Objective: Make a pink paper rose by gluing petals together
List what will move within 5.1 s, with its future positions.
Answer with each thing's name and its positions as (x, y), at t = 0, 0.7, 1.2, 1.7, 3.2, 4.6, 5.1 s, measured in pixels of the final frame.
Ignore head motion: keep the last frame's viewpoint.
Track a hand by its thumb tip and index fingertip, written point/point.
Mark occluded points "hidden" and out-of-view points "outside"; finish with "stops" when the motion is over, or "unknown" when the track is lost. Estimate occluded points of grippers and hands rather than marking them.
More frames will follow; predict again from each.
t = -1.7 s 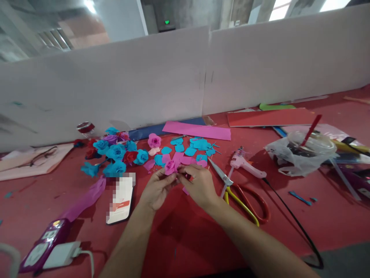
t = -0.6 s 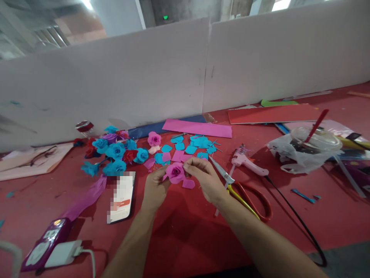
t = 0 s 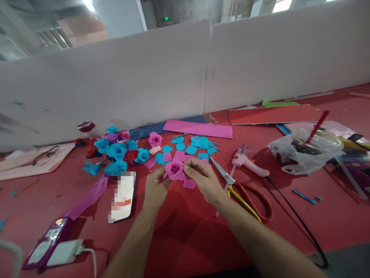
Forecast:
pink paper rose: (175, 169) (173, 167) (171, 171) (172, 174) (137, 163) (133, 157) (136, 166)
left hand: (177, 174)/(178, 164) (175, 172)/(175, 163) (177, 175)/(177, 168) (174, 174)/(178, 169) (141, 165)/(141, 163) (142, 160)/(141, 156) (150, 161)/(149, 158)
right hand: (184, 166)/(186, 174) (187, 162)/(185, 170) (180, 173)/(174, 176) (180, 173)/(174, 177) (167, 178)/(170, 175) (169, 173)/(168, 172) (184, 163)/(184, 154)

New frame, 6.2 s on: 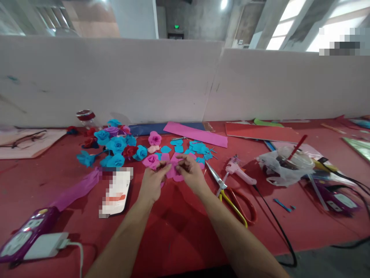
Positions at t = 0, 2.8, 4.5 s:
pink paper rose: (152, 161) (157, 181) (170, 161)
pink paper petal: (175, 161) (188, 193) (180, 168)
pink hot glue gun: (238, 171) (212, 203) (237, 169)
left hand: (172, 165)/(170, 165) (187, 190)/(187, 184) (177, 173)/(174, 165)
right hand: (175, 167)/(174, 158) (207, 212)/(204, 208) (177, 171)/(173, 170)

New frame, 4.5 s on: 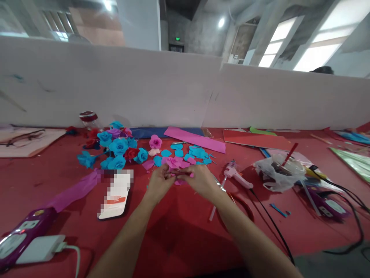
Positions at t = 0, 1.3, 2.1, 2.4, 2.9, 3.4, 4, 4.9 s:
pink paper rose: (174, 164) (173, 162) (179, 165) (180, 166) (179, 168) (180, 170) (180, 169) (177, 166)
right hand: (181, 174)/(177, 173) (196, 160)/(192, 167) (196, 160)/(191, 174) (195, 161)/(190, 174) (197, 165)/(190, 171) (193, 172)/(187, 173) (183, 177)/(183, 177) (194, 166)/(192, 162)

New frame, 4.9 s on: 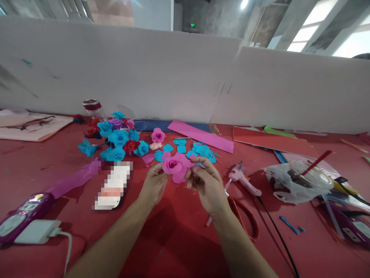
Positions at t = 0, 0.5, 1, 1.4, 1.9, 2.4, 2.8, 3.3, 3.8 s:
pink paper rose: (175, 165) (178, 164) (180, 163) (181, 161) (182, 161) (181, 162) (179, 162) (177, 166) (177, 170)
right hand: (193, 168)/(191, 163) (181, 173)/(184, 169) (181, 174)/(182, 171) (185, 173)/(191, 171) (188, 173)/(186, 169) (185, 173)/(186, 170) (192, 174)/(192, 173) (182, 176)/(181, 169) (179, 178)/(182, 171)

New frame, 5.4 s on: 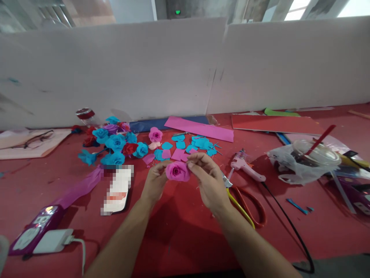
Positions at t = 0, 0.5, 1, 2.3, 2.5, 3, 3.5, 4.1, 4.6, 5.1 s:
pink paper rose: (177, 171) (167, 172) (168, 171) (176, 160) (175, 163) (177, 169) (159, 158) (169, 158) stops
left hand: (175, 172)/(175, 166) (177, 174)/(175, 171) (178, 172)/(179, 165) (176, 170)/(176, 161) (177, 173)/(177, 162) (178, 175)/(177, 167) (165, 162)/(164, 162) (170, 166)/(167, 165) stops
right hand: (190, 164)/(190, 159) (175, 178)/(178, 171) (175, 177)/(177, 164) (178, 170)/(176, 167) (179, 172)/(176, 168) (180, 174)/(178, 167) (181, 169)/(180, 167) (180, 169)/(174, 163) (179, 171)/(170, 166) (178, 169)/(175, 167)

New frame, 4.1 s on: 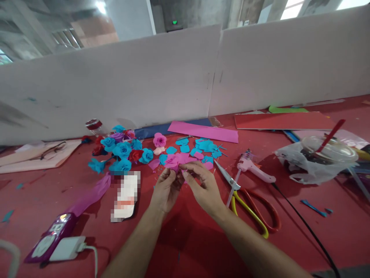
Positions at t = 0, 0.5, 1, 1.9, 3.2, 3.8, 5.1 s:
pink paper rose: (174, 162) (175, 161) (175, 162) (182, 167) (180, 170) (175, 173) (178, 173)
right hand: (185, 173)/(179, 167) (184, 175)/(175, 171) (183, 173)/(180, 171) (181, 175)/(182, 175) (189, 168)/(190, 170) (188, 169)/(188, 172) (190, 168)/(190, 175)

